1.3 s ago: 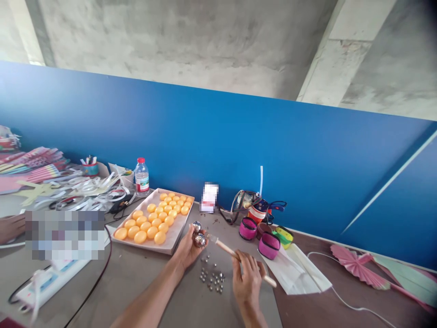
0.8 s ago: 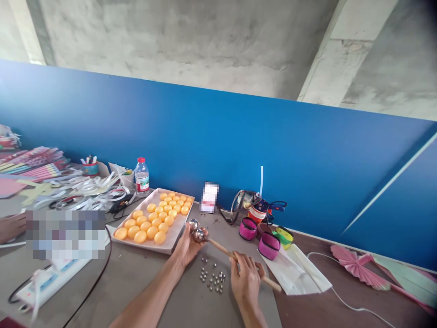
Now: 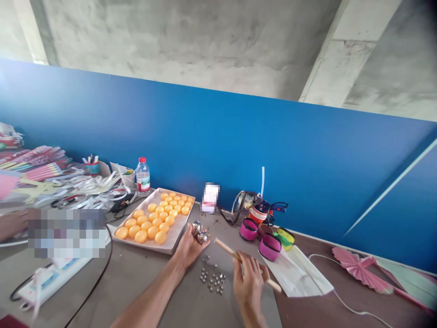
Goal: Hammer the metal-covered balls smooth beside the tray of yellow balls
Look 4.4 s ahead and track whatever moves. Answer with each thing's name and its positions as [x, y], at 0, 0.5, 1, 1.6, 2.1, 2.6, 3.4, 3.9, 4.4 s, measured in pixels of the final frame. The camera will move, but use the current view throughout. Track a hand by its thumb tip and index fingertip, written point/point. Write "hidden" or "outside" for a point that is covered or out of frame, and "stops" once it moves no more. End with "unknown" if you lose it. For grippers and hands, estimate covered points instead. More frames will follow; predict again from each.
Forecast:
metal-covered ball: [201, 237] [201, 236] [204, 240] [205, 247] [203, 248] [202, 242] [203, 243] [202, 246] [201, 241]
metal-covered ball: [196, 227] [197, 227] [202, 229] [207, 233] [207, 235] [205, 228] [206, 229] [205, 232] [203, 228]
left hand: [192, 223]/[197, 227] [192, 223]/[199, 228] [197, 225]/[206, 231] [205, 229]/[210, 237] [205, 230]/[208, 223] [204, 230]/[205, 221] [203, 228]/[205, 222] [205, 231]/[206, 223] [203, 229]/[206, 227]

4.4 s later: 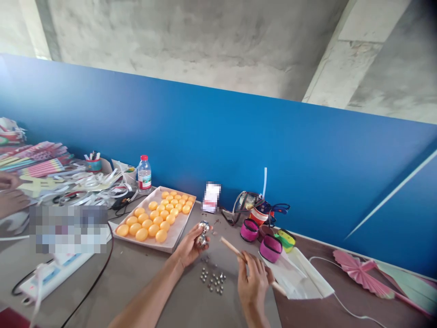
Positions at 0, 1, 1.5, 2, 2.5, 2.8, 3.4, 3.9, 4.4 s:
left hand: [204, 228]/[207, 226] [204, 228]/[206, 226] [203, 226]/[208, 231] [203, 226]/[208, 225] [200, 224]/[207, 223] [199, 223]/[207, 223] [201, 224]/[207, 229] [197, 222]/[208, 223] [210, 235]/[211, 226]

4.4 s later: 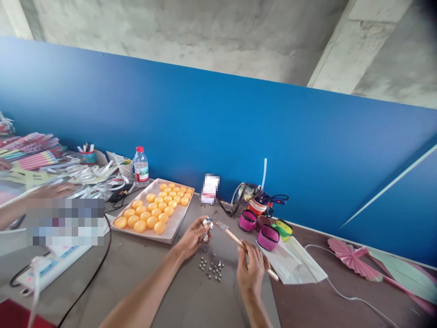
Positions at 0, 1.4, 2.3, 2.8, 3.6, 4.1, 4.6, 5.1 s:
wooden-handled hammer: [246, 250] [252, 251] [262, 247] [263, 248] [259, 247] stops
metal-covered ball: [204, 237] [193, 227] hidden hidden [166, 234] stops
metal-covered ball: [208, 224] [226, 221] [226, 221] [224, 214] [178, 219] stops
left hand: [209, 227]/[209, 218] [193, 220]/[194, 212] [225, 220]/[224, 214] [239, 220]/[233, 220] [176, 202]/[175, 205] [165, 231]/[161, 228] [205, 260]/[203, 237] [229, 282]/[229, 259]
right hand: [242, 247]/[241, 243] [246, 245]/[247, 242] [258, 244]/[258, 238] [259, 244]/[257, 238] [255, 245]/[254, 240] [253, 244]/[253, 240] stops

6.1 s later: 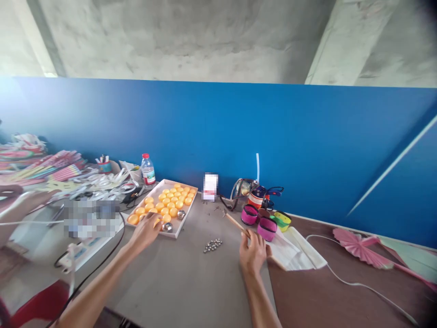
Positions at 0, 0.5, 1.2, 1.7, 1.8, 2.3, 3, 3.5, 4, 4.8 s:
wooden-handled hammer: [251, 238] [254, 244] [255, 248] stops
left hand: [161, 220]/[163, 220] [161, 227]/[161, 224] [204, 223]/[205, 217] [210, 228]/[211, 219] [210, 227]/[211, 219] [210, 227]/[210, 219] [204, 219]/[208, 217] [203, 219]/[207, 215] [205, 220]/[206, 217] [206, 221]/[207, 213]
right hand: [246, 233]/[247, 231] [248, 239]/[246, 234] [229, 243]/[222, 238] [226, 244]/[220, 243] [225, 244]/[219, 244] [226, 243]/[223, 245] [223, 225]/[223, 224] [223, 224]/[223, 224] [218, 225]/[218, 225] [218, 225]/[218, 225]

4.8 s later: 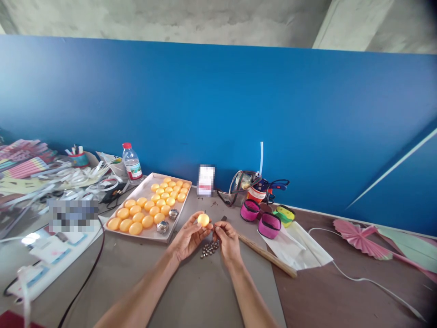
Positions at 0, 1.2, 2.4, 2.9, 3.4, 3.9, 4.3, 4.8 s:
yellow ball: [203, 220] [208, 229] stops
left hand: [202, 224]/[202, 214] [211, 238]/[211, 223] [208, 231]/[207, 218] stops

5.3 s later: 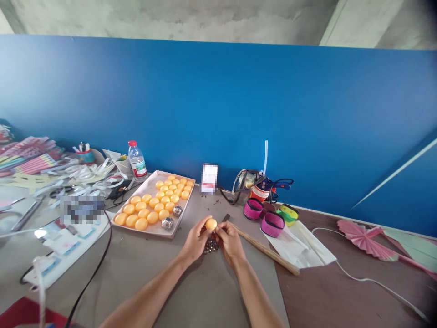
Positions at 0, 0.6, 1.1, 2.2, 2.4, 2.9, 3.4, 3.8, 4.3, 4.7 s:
yellow ball: [211, 224] [204, 220] [200, 217] [205, 220] [206, 219] [211, 223] stops
left hand: [213, 229]/[213, 219] [208, 220]/[209, 216] [202, 214]/[204, 215] [205, 219]/[207, 214] [205, 218]/[208, 213] [209, 222]/[213, 217] [210, 223]/[214, 218] [211, 225]/[213, 218] [215, 230]/[216, 222] [210, 224]/[211, 217]
right hand: [216, 227]/[219, 230] [216, 234]/[215, 233] [220, 232]/[215, 232] [218, 232]/[215, 230] [218, 229]/[217, 228] [216, 227]/[216, 228] [217, 227]/[217, 229] [217, 228]/[217, 230] [217, 228]/[219, 231] [212, 233]/[211, 220]

